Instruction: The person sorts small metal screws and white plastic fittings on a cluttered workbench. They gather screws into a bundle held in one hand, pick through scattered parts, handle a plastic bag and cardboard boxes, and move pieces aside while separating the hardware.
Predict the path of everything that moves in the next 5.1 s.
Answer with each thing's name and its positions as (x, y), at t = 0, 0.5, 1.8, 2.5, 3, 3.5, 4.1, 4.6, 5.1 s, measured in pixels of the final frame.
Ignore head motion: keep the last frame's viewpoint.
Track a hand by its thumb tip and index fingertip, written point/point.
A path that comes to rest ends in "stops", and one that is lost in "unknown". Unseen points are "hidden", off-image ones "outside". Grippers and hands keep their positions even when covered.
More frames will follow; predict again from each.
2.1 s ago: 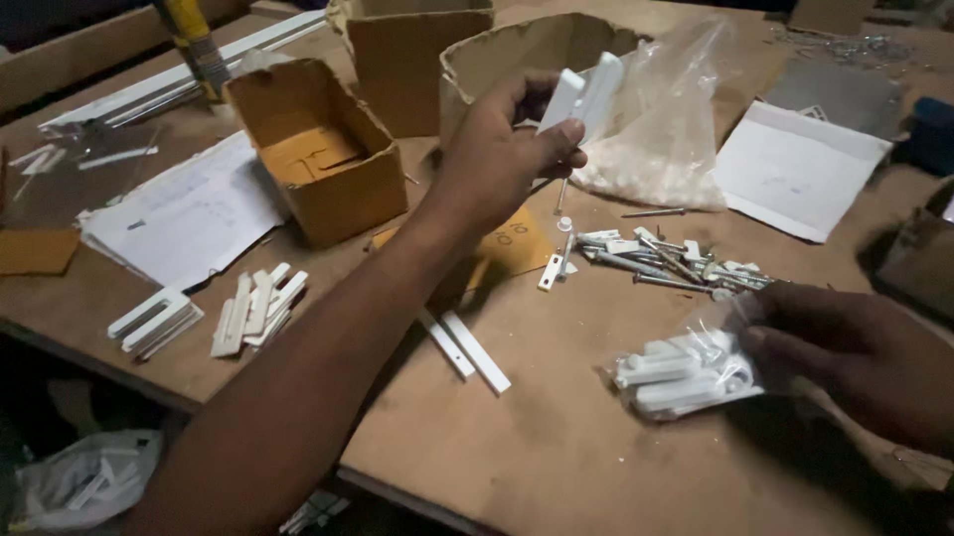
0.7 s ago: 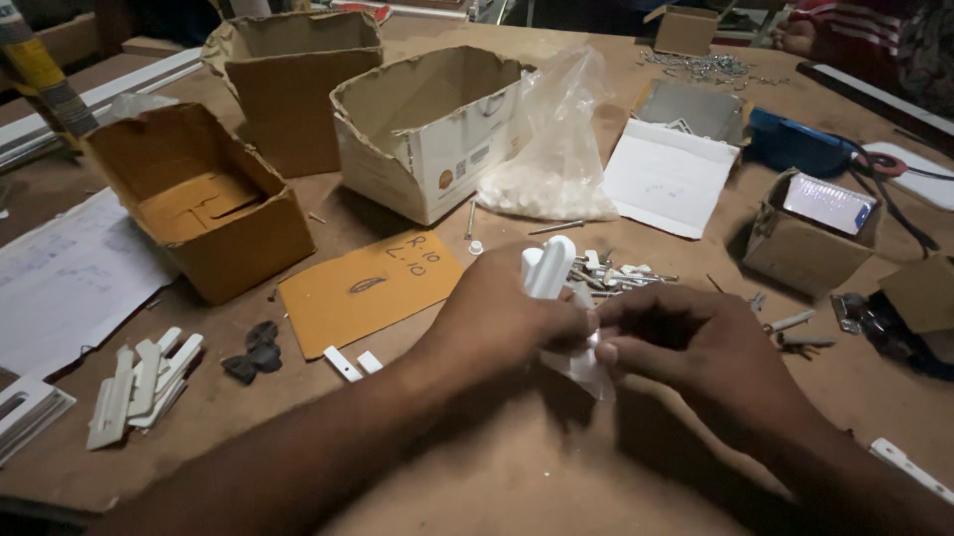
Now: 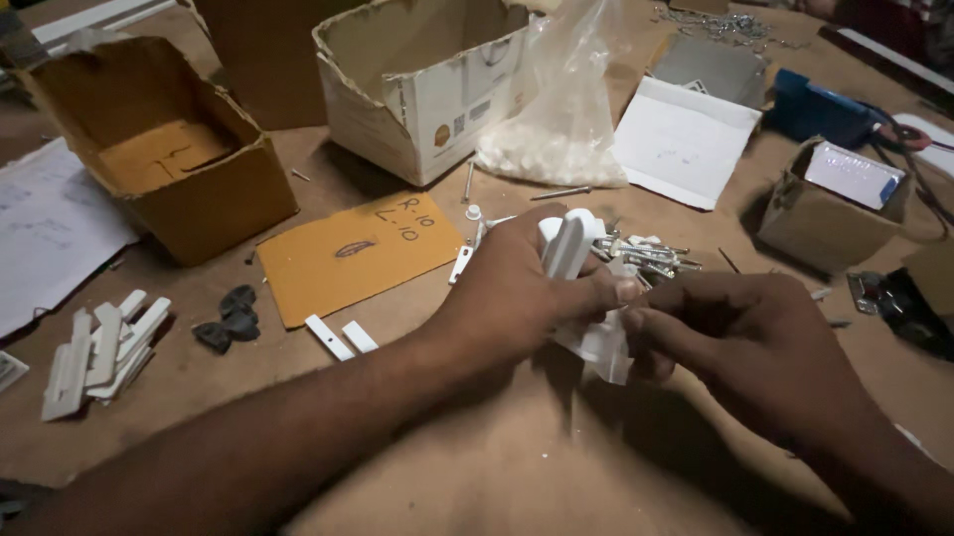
small clear zip bag of white fittings: (604, 337) (603, 347) hidden (585, 334) (578, 358) (655, 375) (616, 376) (640, 354) (654, 342)
white plastic window handle: (569, 246) (575, 250) (616, 309) (700, 301) (682, 339) (731, 352) (640, 365) (678, 343) (706, 326)
white plastic handle fitting: (549, 235) (556, 239) (618, 275) (688, 271) (659, 307) hidden hidden hidden hidden
left hand: (628, 288)/(600, 256) (618, 302)/(603, 287) (619, 319)/(619, 240) (589, 255)/(594, 213) (614, 258)/(617, 223) (625, 293)/(642, 249) (614, 314)/(611, 273) (627, 294)/(640, 251) (608, 289)/(624, 272)
right hand: (642, 324)/(634, 324) (632, 338)/(642, 344) (634, 349)/(636, 297) (730, 330)/(724, 284) (683, 373)/(672, 299) (727, 369)/(725, 331) (670, 401)/(646, 365) (704, 327)/(689, 293) (748, 328)/(730, 301)

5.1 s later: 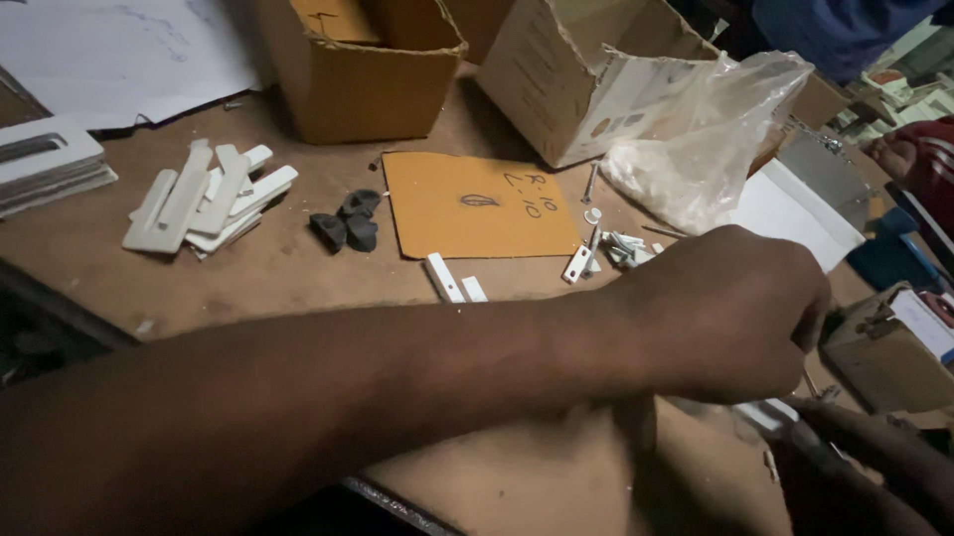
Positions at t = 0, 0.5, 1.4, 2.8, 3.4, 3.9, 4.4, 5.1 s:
small clear zip bag of white fittings: (741, 417) (722, 384) (675, 375) (633, 406) (635, 405) (674, 416) stops
white plastic window handle: (768, 417) (776, 374) (751, 375) (736, 391) (714, 393) (730, 400) outside (790, 376)
white plastic handle fitting: hidden hidden (730, 342) (682, 382) (671, 372) (783, 351) (949, 320) (802, 350)
left hand: (771, 358)/(788, 347) (779, 338)/(797, 322) (626, 367)/(654, 326) (749, 374)/(783, 364) (750, 373)/(818, 369) (750, 394)/(799, 375) (752, 362)/(789, 364) (734, 364)/(777, 371)
right hand: (817, 436)/(800, 402) (803, 403)/(800, 373) (806, 391)/(804, 375) (763, 398)/(761, 366) (766, 399)/(764, 362) (759, 412)/(777, 372) outside (820, 416)/(833, 380)

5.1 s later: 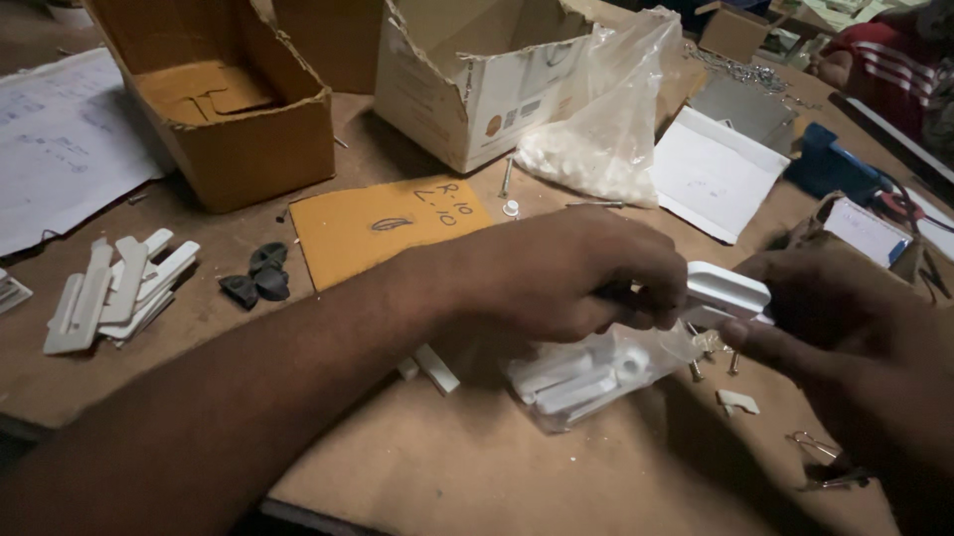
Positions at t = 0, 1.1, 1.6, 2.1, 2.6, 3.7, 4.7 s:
small clear zip bag of white fittings: (596, 375) (593, 368) (593, 371) (618, 367) (626, 356) (599, 385) (689, 305)
white plastic window handle: (723, 313) (671, 341) (666, 346) (669, 344) (646, 322) (626, 364) hidden
left hand: (634, 318)/(670, 315) (659, 325)/(699, 307) (668, 328)/(697, 306) (695, 323)/(713, 302) (674, 286)/(686, 265) (654, 316)/(683, 294) (650, 364)/(671, 307)
right hand: (755, 344)/(763, 306) (736, 350)/(742, 311) (705, 363)/(711, 336) (726, 372)/(750, 331) (701, 364)/(709, 304) (680, 336)/(667, 306) (872, 250)/(878, 224)

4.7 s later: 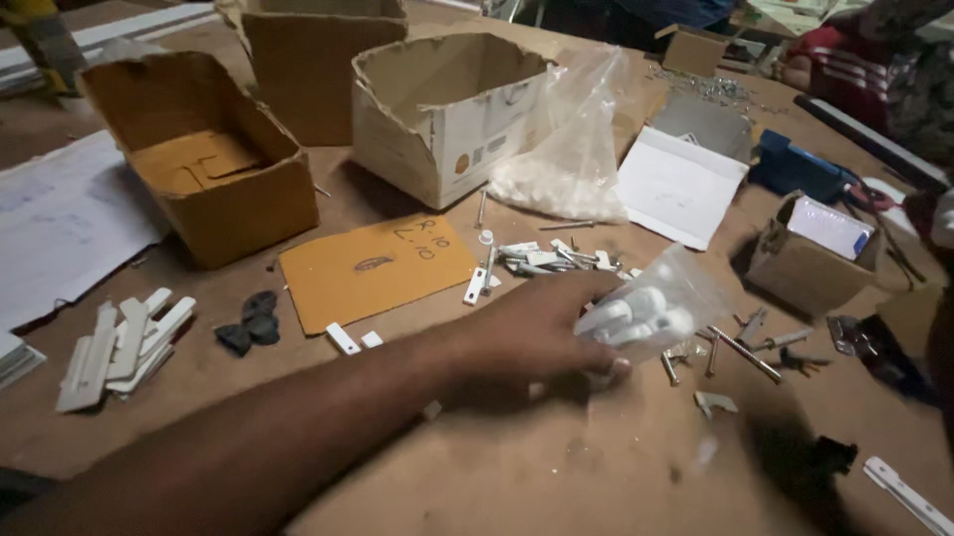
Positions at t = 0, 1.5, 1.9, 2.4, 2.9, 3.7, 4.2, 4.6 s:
small clear zip bag of white fittings: (648, 313) (625, 309) (630, 301) (643, 366) (641, 371) (636, 338) (630, 350) (632, 347)
left hand: (617, 372)/(635, 316) (582, 359)/(596, 301) (613, 360)/(613, 292) (632, 350)/(640, 317) (634, 332)/(647, 298) (606, 311)/(620, 274) (638, 330)/(597, 307) (620, 351)/(658, 315)
right hand: (806, 246)/(811, 221) (745, 314)/(733, 304) (735, 308)/(722, 262) (723, 365)/(713, 342) (726, 366)/(718, 326) (702, 308)/(694, 294) (683, 344)/(683, 310) (695, 343)/(693, 297)

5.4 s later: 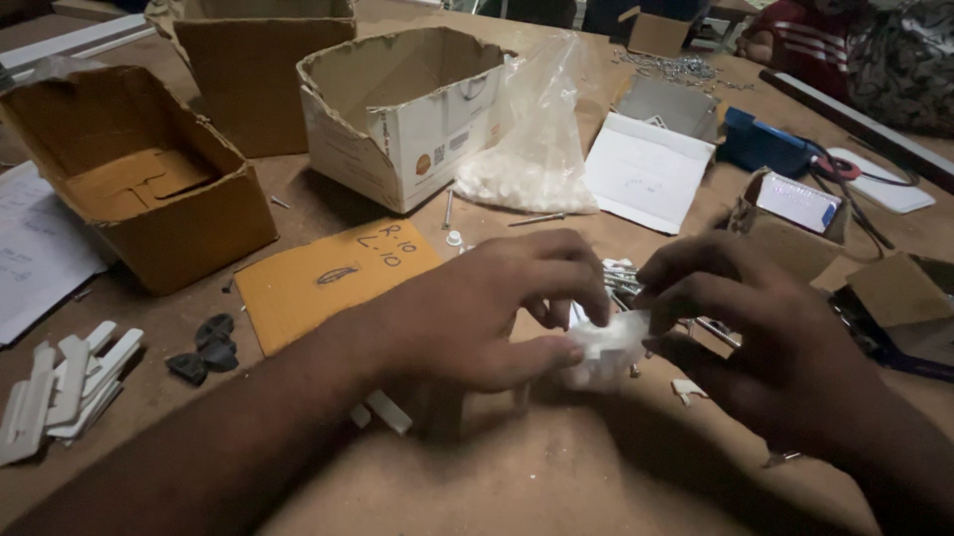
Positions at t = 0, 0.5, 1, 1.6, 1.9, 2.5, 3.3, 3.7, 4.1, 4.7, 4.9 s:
small clear zip bag of white fittings: (604, 350) (604, 356) (593, 389) (611, 364) (602, 341) (597, 342) (607, 353) (600, 335) (632, 328) (619, 276) (618, 283)
left hand: (566, 353)/(593, 325) (566, 382)/(568, 349) (533, 414)/(548, 396) (583, 344)/(615, 278) (577, 304)/(583, 246) (591, 311)/(594, 278) (607, 318)/(573, 294) (578, 288)/(566, 272) (608, 364)/(600, 280) (585, 305)/(580, 248) (593, 325)/(591, 226)
right hand: (661, 358)/(656, 329) (652, 388)/(656, 349) (665, 417)/(646, 385) (672, 346)/(668, 315) (681, 317)/(691, 284) (658, 319)/(663, 267) (635, 327)/(655, 314) (654, 320)/(676, 315) (693, 271)/(684, 265) (624, 337)/(634, 281) (627, 344)/(638, 309)

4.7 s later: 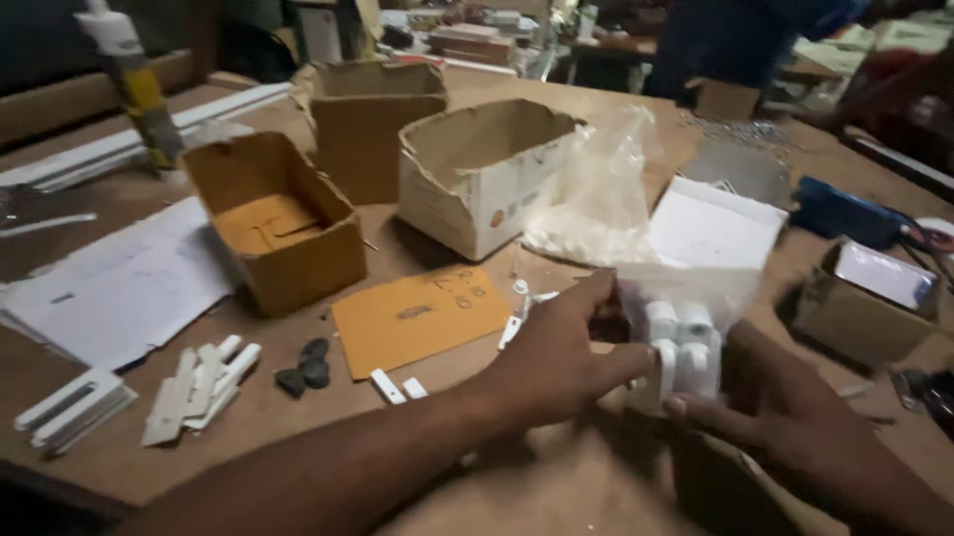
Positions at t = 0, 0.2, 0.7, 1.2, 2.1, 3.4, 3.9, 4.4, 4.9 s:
small clear zip bag of white fittings: (683, 335) (682, 342) (592, 225) (483, 286) (677, 370) (772, 307) (802, 295) (740, 239) hidden
white plastic handle fitting: hidden hidden (651, 379) (651, 379) hidden hidden hidden (713, 182) hidden
white printed cardboard box: (486, 176) (486, 176) (486, 176) (486, 176) (486, 176) (632, 239) (627, 248) (615, 213) (567, 188)
left hand: (648, 360)/(644, 305) (656, 380)/(656, 285) (597, 253)/(575, 198) (477, 244)/(462, 198) (622, 339)/(604, 314) (473, 319)/(473, 306) (460, 316)/(477, 277) (511, 260)/(513, 260) (487, 209)/(486, 202)
right hand: (687, 398)/(698, 342) (689, 405)/(702, 371) (755, 326)/(772, 288) (681, 354)/(693, 332) (661, 382)/(665, 349) (785, 341)/(760, 305) (788, 320)/(799, 289) (707, 278)/(740, 220) (561, 139)/(593, 90)

